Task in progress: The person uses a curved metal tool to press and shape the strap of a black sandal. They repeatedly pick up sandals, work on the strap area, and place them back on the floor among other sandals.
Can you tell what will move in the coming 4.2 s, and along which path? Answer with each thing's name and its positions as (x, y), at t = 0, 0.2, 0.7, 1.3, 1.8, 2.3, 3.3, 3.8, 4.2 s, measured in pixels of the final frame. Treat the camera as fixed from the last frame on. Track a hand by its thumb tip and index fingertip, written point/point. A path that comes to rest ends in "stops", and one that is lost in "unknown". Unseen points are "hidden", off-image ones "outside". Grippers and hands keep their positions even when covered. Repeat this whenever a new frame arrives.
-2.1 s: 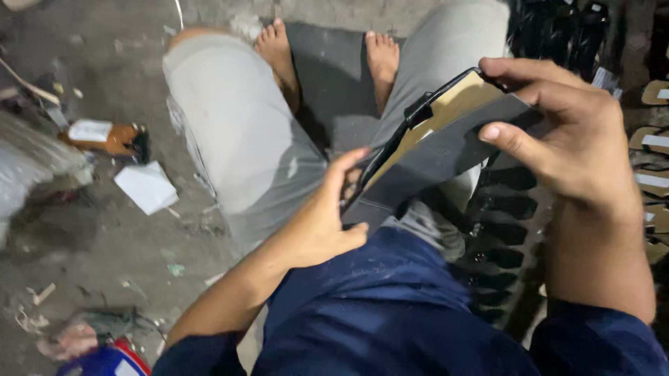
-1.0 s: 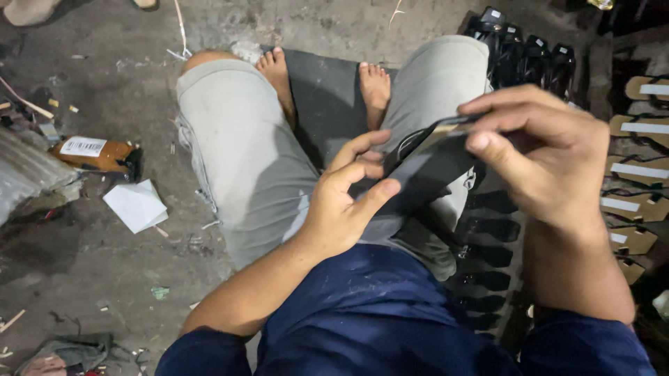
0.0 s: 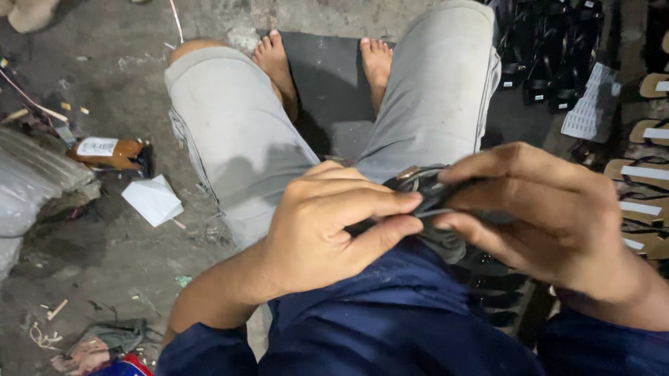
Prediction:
black sandal with gold ornament: (420, 198) (414, 189) (406, 202) (391, 185) (346, 164) (406, 132) (372, 116) (383, 128) (407, 140)
left hand: (413, 228)/(411, 197) (396, 208)/(396, 185) (385, 230)/(385, 207) (396, 197)/(387, 165) (303, 139)/(286, 116) (373, 142)/(358, 97) (451, 140)/(449, 127) (444, 148)/(437, 139) (452, 159)/(451, 140)
right hand: (444, 224)/(456, 197) (440, 207)/(456, 180) (458, 197)/(462, 192) (425, 187)/(441, 153) (414, 197)/(409, 158) (442, 158)/(455, 128) (443, 151)/(448, 134) (454, 155)/(453, 141) (467, 162)/(463, 147)

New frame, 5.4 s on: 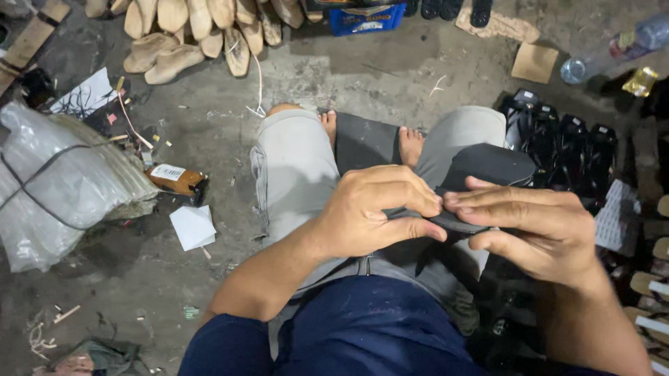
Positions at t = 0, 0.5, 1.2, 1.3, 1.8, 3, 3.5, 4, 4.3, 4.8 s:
black sandal with gold ornament: (465, 188) (423, 192) (430, 163) (430, 164) (427, 163) (403, 145) (381, 183) (376, 211) (379, 210) (403, 193)
black-handled hammer with curved metal head: (470, 220) (470, 220) (470, 220) (470, 220) (470, 220) (470, 220) (470, 220) (470, 220) (470, 220) (448, 226)
left hand: (440, 237)/(433, 209) (403, 243)/(388, 211) (413, 213)/(402, 182) (413, 211)/(403, 184) (402, 208)/(402, 193) (398, 177)/(404, 155) (371, 176)/(375, 175) (353, 197)/(360, 181) (357, 179)/(359, 161) (414, 195)/(401, 125)
right hand: (467, 242)/(464, 208) (426, 236)/(422, 209) (412, 208)/(418, 190) (411, 207)/(418, 193) (411, 213)/(419, 201) (413, 178)/(410, 165) (400, 208)/(393, 196) (407, 231)/(401, 225) (406, 228)/(400, 221) (440, 250)/(422, 212)

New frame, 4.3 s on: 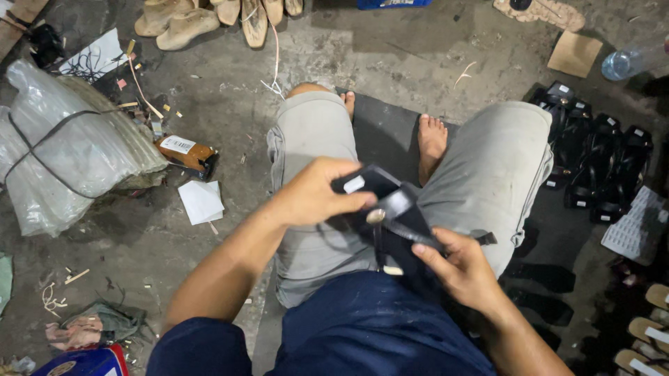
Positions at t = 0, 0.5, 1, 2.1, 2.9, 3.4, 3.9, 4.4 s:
black sandal with gold ornament: (392, 225) (422, 213) (436, 205) (438, 215) (442, 208) (456, 202) (457, 199) (458, 206)
black-handled hammer with curved metal head: (481, 242) (466, 245) (525, 274) (502, 267) (519, 234) (533, 233) (536, 226) (556, 225)
left hand: (376, 193)/(380, 172) (433, 216)/(430, 140) (415, 277)/(451, 163) (427, 271)/(452, 178) (437, 248)/(459, 171) (454, 230)/(468, 154) (457, 222)/(469, 163) (458, 231)/(471, 183)
right hand: (417, 246)/(411, 237) (449, 273)/(436, 233) (481, 280)/(487, 264) (453, 290)/(455, 277) (461, 241)/(470, 229) (478, 252)/(483, 236) (477, 241)/(484, 231) (485, 252)/(489, 238)

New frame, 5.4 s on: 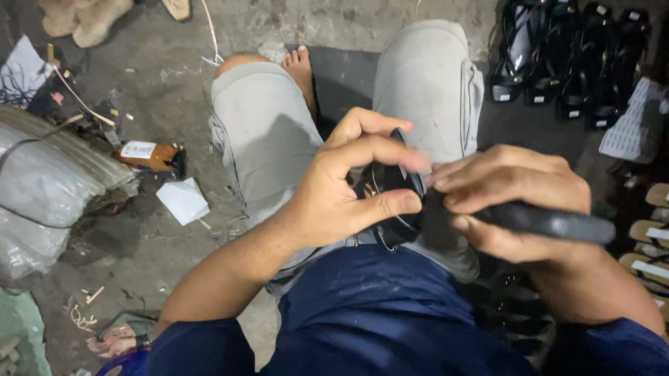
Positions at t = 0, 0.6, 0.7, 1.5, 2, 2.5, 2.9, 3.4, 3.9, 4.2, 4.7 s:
black sandal with gold ornament: (399, 186) (377, 201) (378, 210) (381, 219) (368, 220) (358, 202) (361, 188) (365, 176) (362, 190) (362, 192) (364, 186)
black-handled hammer with curved metal head: (517, 216) (490, 242) (483, 244) (476, 241) (466, 244) (463, 251) (471, 241) (469, 217) (464, 237) (463, 231) (485, 256)
left hand: (414, 213)/(410, 144) (404, 245)/(408, 164) (403, 251)/(414, 173) (404, 246)/(416, 192) (401, 249)/(417, 213) (401, 261)/(418, 218) (403, 261)/(411, 182) (410, 263)/(417, 181) (397, 256)/(408, 194) (397, 257)/(409, 194) (408, 271)/(415, 239)
right hand: (457, 220)/(461, 204) (438, 244)/(444, 230) (434, 250)/(440, 235) (429, 240)/(434, 229) (425, 248)/(433, 238) (431, 260)/(432, 246) (441, 265)/(434, 249) (428, 236)/(421, 217) (431, 258)/(427, 244) (429, 258)/(421, 244) (450, 274)/(448, 258)

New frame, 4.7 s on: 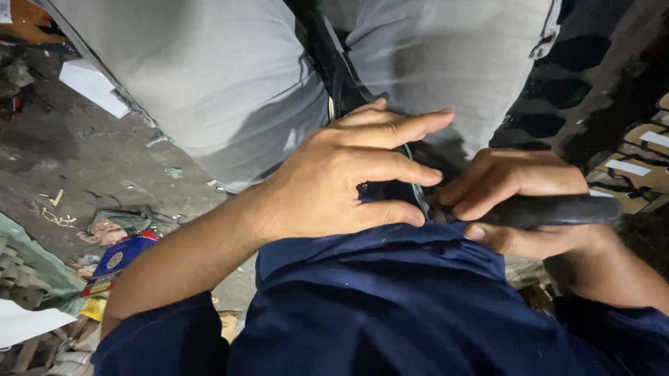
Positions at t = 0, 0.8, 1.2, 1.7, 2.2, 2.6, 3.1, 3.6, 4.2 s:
black sandal with gold ornament: (358, 104) (366, 102) (361, 100) (365, 121) (359, 110) (368, 108) (379, 89) (390, 114) (396, 113)
black-handled hammer with curved metal head: (523, 211) (525, 208) (509, 208) (462, 228) (479, 219) (498, 203) (484, 138) (492, 121) (489, 121)
left hand: (415, 230)/(428, 186) (426, 227)/(422, 190) (432, 219)/(434, 183) (389, 172)/outside (385, 206)/(374, 76) (394, 201)/(384, 78) (371, 138)/outside (373, 150)/outside (376, 131)/(367, 3)
right hand: (469, 228)/(470, 210) (472, 226)/(469, 210) (443, 240)/(454, 167) (417, 237)/(438, 196) (428, 229)/(434, 213) (432, 215)/(435, 198) (440, 159)/(443, 136) (438, 153)/(439, 129) (444, 142)/(452, 113)

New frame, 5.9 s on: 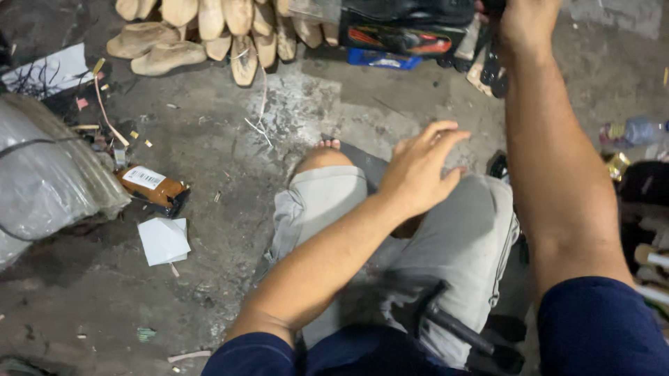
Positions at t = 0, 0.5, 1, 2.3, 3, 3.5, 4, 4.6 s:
black sandal with gold ornament: (493, 6) (498, 34) (476, 300) (472, 342) (435, 255) (422, 245) (421, 281) (518, 236)
left hand: (460, 173)/(463, 135) (444, 125)/(404, 85) (468, 341)/(485, 274) outside/(469, 311) (391, 233)/(460, 234) (419, 249)/(423, 241) (420, 254)/(437, 224) (526, 205)/(529, 167)
right hand: outside (494, 27)/(503, 24) (530, 330)/(539, 293) (511, 368)/(507, 350) (450, 333)/(438, 279) (432, 291)/(413, 280) (430, 316)/(419, 307) (525, 262)/(513, 254)

